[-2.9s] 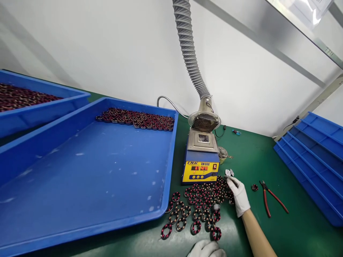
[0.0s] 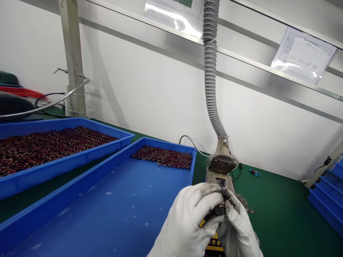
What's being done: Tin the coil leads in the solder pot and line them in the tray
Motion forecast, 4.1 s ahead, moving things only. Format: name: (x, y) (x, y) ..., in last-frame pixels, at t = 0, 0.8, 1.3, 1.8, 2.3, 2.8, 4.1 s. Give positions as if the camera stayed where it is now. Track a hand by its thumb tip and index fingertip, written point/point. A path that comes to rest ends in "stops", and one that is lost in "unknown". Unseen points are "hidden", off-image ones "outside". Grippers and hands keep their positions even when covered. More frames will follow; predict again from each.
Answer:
black toroidal coil with copper windings: (219, 207) (213, 211) (216, 204) (217, 209) (217, 209) (219, 210) (215, 209)
left hand: (218, 209)/(224, 199) (199, 197)/(210, 200) (215, 213)/(220, 203) (213, 221)/(223, 198) (205, 207)/(208, 196) (205, 206)/(209, 196) (200, 201)/(202, 183)
right hand: (222, 203)/(216, 193) (215, 211)/(210, 201) (218, 200)/(209, 197) (225, 208)/(212, 196) (222, 208)/(210, 200) (222, 203)/(217, 201) (214, 216)/(216, 223)

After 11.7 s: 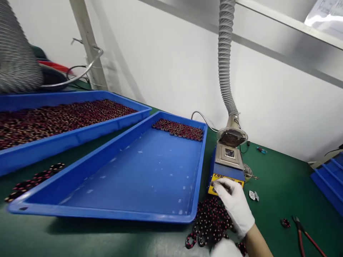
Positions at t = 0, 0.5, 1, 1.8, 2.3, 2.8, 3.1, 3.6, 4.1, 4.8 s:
black toroidal coil with red windings: hidden hidden (231, 168) (225, 168) (221, 166) (224, 165) (216, 166) (217, 166) (219, 167) (212, 171)
right hand: (212, 184)/(208, 187) (209, 211)/(207, 206) (234, 171)/(234, 162) (243, 159)/(236, 162) (242, 161)/(242, 159) (219, 168)/(220, 158) (220, 168)/(215, 161) (220, 167)/(215, 159) (226, 163)/(217, 160) (217, 169)/(211, 164)

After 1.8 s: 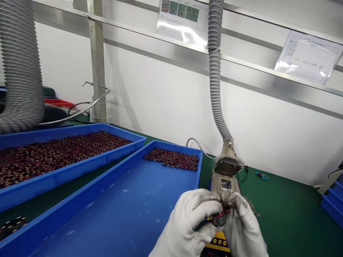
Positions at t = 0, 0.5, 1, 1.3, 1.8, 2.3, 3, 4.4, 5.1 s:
black toroidal coil with red windings: (219, 216) (215, 213) (218, 210) (210, 212) (211, 212) (212, 212) (205, 219) (212, 221) (219, 216)
left hand: (216, 219)/(223, 211) (206, 214)/(215, 209) (210, 216)/(217, 209) (204, 208)/(208, 194) (206, 216)/(212, 204) (208, 224)/(217, 202) (203, 211)/(209, 211) (201, 221)/(212, 220) (197, 203)/(197, 196)
right hand: (238, 201)/(231, 205) (238, 202)/(239, 198) (213, 214)/(214, 200) (214, 216)/(209, 204) (213, 216)/(208, 202) (221, 208)/(210, 204) (211, 216)/(204, 208) (216, 220)/(211, 211) (214, 220)/(217, 235)

